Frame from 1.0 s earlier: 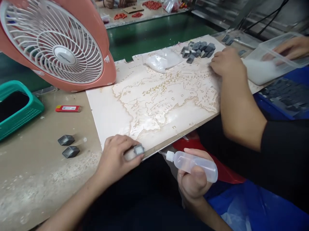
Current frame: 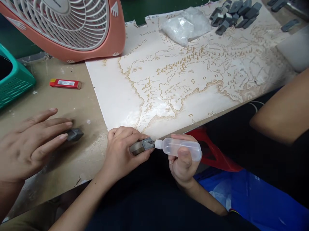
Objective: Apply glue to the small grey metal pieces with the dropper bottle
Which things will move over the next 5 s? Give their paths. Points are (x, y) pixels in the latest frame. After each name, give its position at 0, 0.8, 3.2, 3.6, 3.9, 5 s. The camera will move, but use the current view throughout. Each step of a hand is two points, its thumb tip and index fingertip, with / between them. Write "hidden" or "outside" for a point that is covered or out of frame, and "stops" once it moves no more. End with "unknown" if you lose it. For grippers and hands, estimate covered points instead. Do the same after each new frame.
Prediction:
clear plastic dropper bottle: (181, 148) (187, 155) (230, 160) (243, 169) (230, 159) hidden
small grey metal piece: (147, 144) (147, 144) (45, 146) stops
small grey metal piece: hidden hidden (232, 70) (216, 76) (163, 130) (150, 140)
left hand: (149, 146)/(148, 140) (149, 146)/(147, 140) (170, 87)/(169, 65) (216, 82)/(211, 75) (157, 129)/(160, 124) (156, 142)/(145, 137)
right hand: (180, 145)/(170, 137) (181, 151)/(177, 140) (221, 155)/(215, 142) (236, 162)/(240, 152) (225, 153)/(213, 141) unknown

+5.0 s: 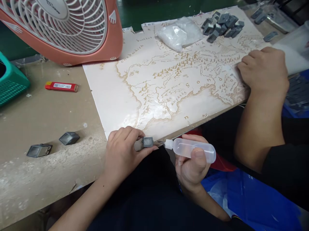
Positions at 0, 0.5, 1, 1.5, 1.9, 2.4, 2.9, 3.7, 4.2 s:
clear plastic dropper bottle: hidden (183, 147) (179, 145) (185, 161) (185, 149) (187, 144) (186, 143) (212, 153) (233, 161)

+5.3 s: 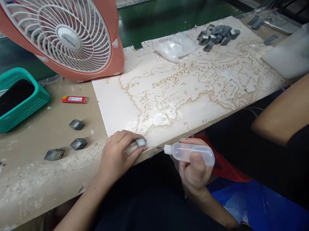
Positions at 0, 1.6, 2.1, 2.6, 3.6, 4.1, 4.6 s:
clear plastic dropper bottle: (191, 153) (177, 151) (173, 150) (180, 148) (175, 146) (179, 151) (173, 151)
small grey metal piece: (141, 142) (144, 145) stops
left hand: (145, 144)/(142, 138) (147, 146)/(142, 143) (148, 147)/(143, 142) (149, 146)/(145, 144) (147, 146)/(147, 141) (153, 150)/(141, 146) (150, 149)/(140, 145)
right hand: (191, 149)/(180, 142) (170, 147)/(165, 144) (172, 144)/(165, 139) (179, 139)/(171, 140) (154, 144)/(163, 141) (179, 146)/(171, 141) (173, 145)/(166, 140)

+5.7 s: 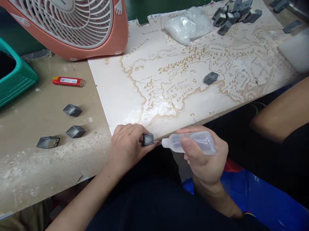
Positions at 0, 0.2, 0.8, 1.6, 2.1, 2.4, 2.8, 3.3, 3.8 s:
clear plastic dropper bottle: (190, 142) (200, 146) (218, 146) (235, 154) (195, 142) (193, 142) (190, 140) (191, 137) (193, 138)
small grey metal piece: (148, 139) (145, 136) (121, 128) (86, 116) stops
small grey metal piece: (211, 78) (211, 78) (211, 78) (170, 110) (152, 135) (152, 135) (154, 138) stops
left hand: (153, 138)/(145, 138) (147, 133)/(141, 132) (122, 100)/(116, 91) (170, 113)/(169, 109) (151, 137)/(152, 128) (153, 137)/(155, 129) (152, 136)/(157, 130) stops
right hand: (177, 137)/(178, 134) (189, 140)/(186, 132) (210, 143)/(206, 132) (241, 146)/(219, 138) (196, 139)/(184, 132) (195, 137)/(182, 133) (189, 133)/(178, 133) (186, 128)/(179, 131) (192, 129)/(181, 130)

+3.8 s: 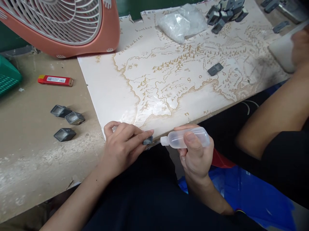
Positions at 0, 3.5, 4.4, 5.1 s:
clear plastic dropper bottle: (187, 139) hidden (175, 142) (175, 140)
small grey metal piece: (148, 141) (76, 98) stops
small grey metal piece: (215, 69) (184, 92) (139, 137) (139, 137)
left hand: (144, 137)/(152, 133) (181, 97)/(185, 88) (142, 142)/(137, 124) (141, 142)/(137, 126)

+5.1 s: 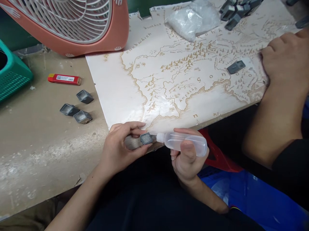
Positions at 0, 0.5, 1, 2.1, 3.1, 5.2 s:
clear plastic dropper bottle: (184, 143) (194, 149) (184, 142) (193, 145) (187, 147) (228, 153)
left hand: (147, 143)/(143, 126) (147, 140)/(147, 132) (150, 142)/(148, 134) (149, 142)/(152, 133) (154, 141)/(144, 140) unknown
right hand: (182, 139)/(174, 131) (194, 144)/(180, 137) (183, 134)/(171, 133) (183, 138)/(181, 133) (187, 141)/(178, 134) (225, 146)/(217, 138)

